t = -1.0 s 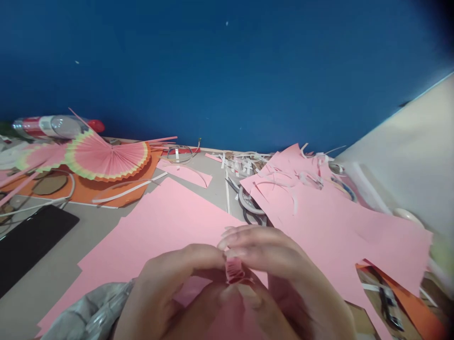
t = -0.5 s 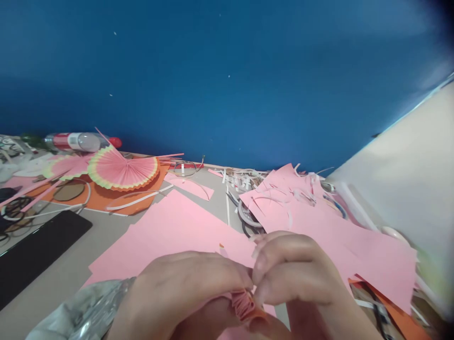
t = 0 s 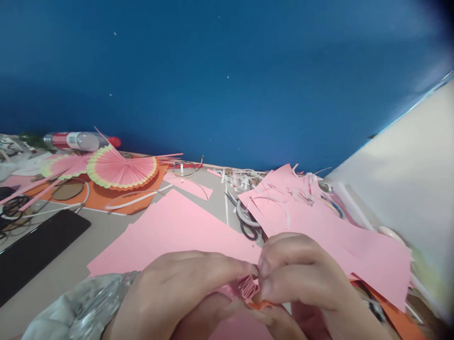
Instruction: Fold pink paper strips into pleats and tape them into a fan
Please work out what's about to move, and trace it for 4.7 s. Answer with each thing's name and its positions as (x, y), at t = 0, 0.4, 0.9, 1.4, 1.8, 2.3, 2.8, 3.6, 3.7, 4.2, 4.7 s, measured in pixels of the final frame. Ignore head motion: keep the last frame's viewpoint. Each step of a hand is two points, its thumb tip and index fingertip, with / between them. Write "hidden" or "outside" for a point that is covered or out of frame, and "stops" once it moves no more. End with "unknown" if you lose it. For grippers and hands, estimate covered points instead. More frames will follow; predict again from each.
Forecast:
pleated pink paper fan: (248, 291) (247, 292) (241, 293) (238, 286) (243, 275) (239, 310) (228, 307) (229, 281) (229, 282) (231, 283) (224, 301)
left hand: (243, 305)/(271, 277) (241, 305)/(271, 276) (233, 296)/(259, 277) (235, 290)/(265, 286) (235, 294)/(261, 264) (226, 300)/(242, 264) (235, 269)/(243, 270) (217, 264)/(243, 262) (217, 264)/(241, 256) (230, 268)/(242, 276) (227, 251)/(242, 256)

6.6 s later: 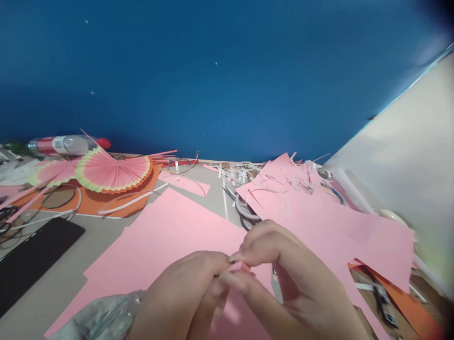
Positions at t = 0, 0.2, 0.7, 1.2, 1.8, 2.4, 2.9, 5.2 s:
pleated pink paper fan: (234, 279) (229, 286) (221, 266) (213, 285) (219, 313) (228, 314) (235, 317) (237, 321)
right hand: (234, 264)/(242, 274) (237, 247)/(244, 265) (247, 265)/(230, 240) (233, 258)/(228, 267) (245, 266)/(240, 286) (244, 246)/(248, 269) (243, 267)/(237, 271) (230, 261)/(238, 272)

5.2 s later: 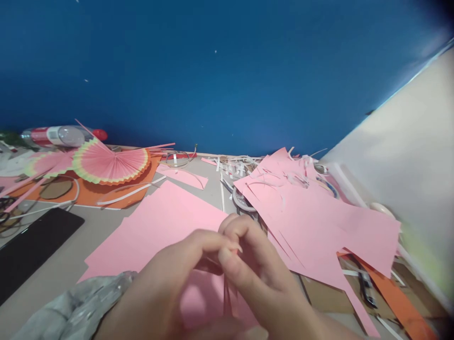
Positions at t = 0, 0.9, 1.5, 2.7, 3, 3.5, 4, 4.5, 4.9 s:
pleated pink paper fan: (230, 297) (212, 292) (217, 294) (212, 246) (215, 245) (198, 308) (202, 309) (218, 253) (187, 311)
right hand: (225, 245)/(232, 257) (224, 224)/(231, 233) (224, 219)/(230, 244) (225, 218)/(228, 237) (222, 223)/(225, 240) (227, 228)/(230, 251) (227, 227)/(231, 252) (227, 224)/(230, 250) (226, 221)/(236, 247)

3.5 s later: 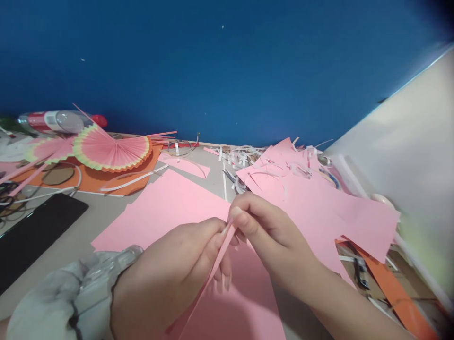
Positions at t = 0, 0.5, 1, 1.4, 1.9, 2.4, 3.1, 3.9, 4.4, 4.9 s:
pleated pink paper fan: (204, 283) (209, 284) (223, 235) (193, 286) (222, 231) (191, 277) (199, 280) (215, 247) (215, 235) (219, 233)
left hand: (225, 230)/(227, 269) (229, 226)/(235, 275) (233, 228)/(241, 257) (228, 223)/(233, 254) unknown
right hand: (233, 211)/(235, 233) (233, 210)/(236, 234) (233, 208)/(235, 232) (231, 205)/(241, 230) (231, 209)/(241, 230) (228, 209)/(237, 227) (232, 206)/(245, 226) (244, 195)/(258, 212) (250, 187)/(263, 205) (251, 188)/(265, 207)

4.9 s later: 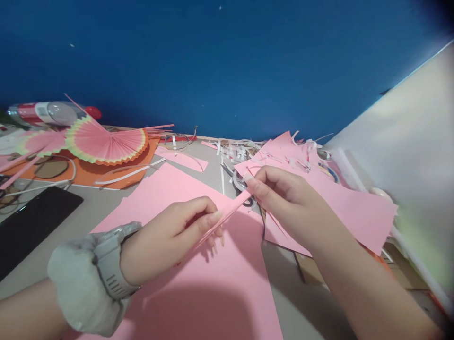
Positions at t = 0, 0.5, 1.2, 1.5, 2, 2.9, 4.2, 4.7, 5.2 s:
pleated pink paper fan: (215, 225) (214, 214) (218, 213) (220, 212) (230, 204) (219, 220) (199, 265) (210, 262) (219, 233)
left hand: (224, 213)/(219, 235) (225, 217)/(212, 219) (226, 217)/(213, 228) (228, 225)/(211, 233) (216, 232)/(203, 234) (228, 223)/(227, 247) (226, 222)/(221, 263) (231, 243)/(251, 257) (225, 223)/(225, 259)
right hand: (248, 178)/(263, 198) (258, 172)/(274, 194) (256, 179)/(266, 200) (259, 175)/(269, 196) (282, 163)/(290, 181) (241, 186)/(255, 205) (225, 201)/(236, 219) (241, 190)/(257, 206) (245, 183)/(258, 199)

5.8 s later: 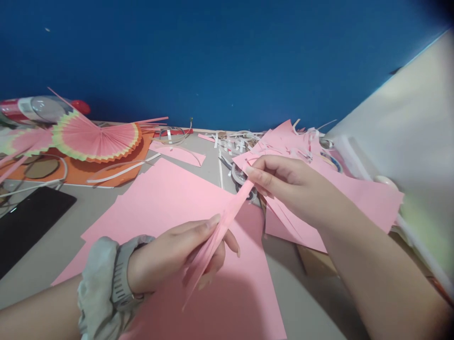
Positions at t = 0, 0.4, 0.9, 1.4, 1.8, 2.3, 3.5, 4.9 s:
pleated pink paper fan: (215, 239) (218, 230) (208, 222) (190, 237) (190, 238) (181, 238) (182, 235) (208, 245)
left hand: (218, 215)/(236, 254) (219, 219)/(231, 254) (198, 221)/(213, 224) (168, 238)/(166, 248) (173, 237)/(174, 245) (168, 239)/(173, 236) (155, 238)/(169, 236) (219, 253)/(209, 271)
right hand: (247, 169)/(262, 188) (253, 164)/(264, 183) (251, 164)/(260, 182) (226, 227)/(227, 232) (217, 234)/(218, 238) (219, 230)/(220, 236) (222, 230)/(219, 234) (235, 225)/(235, 230)

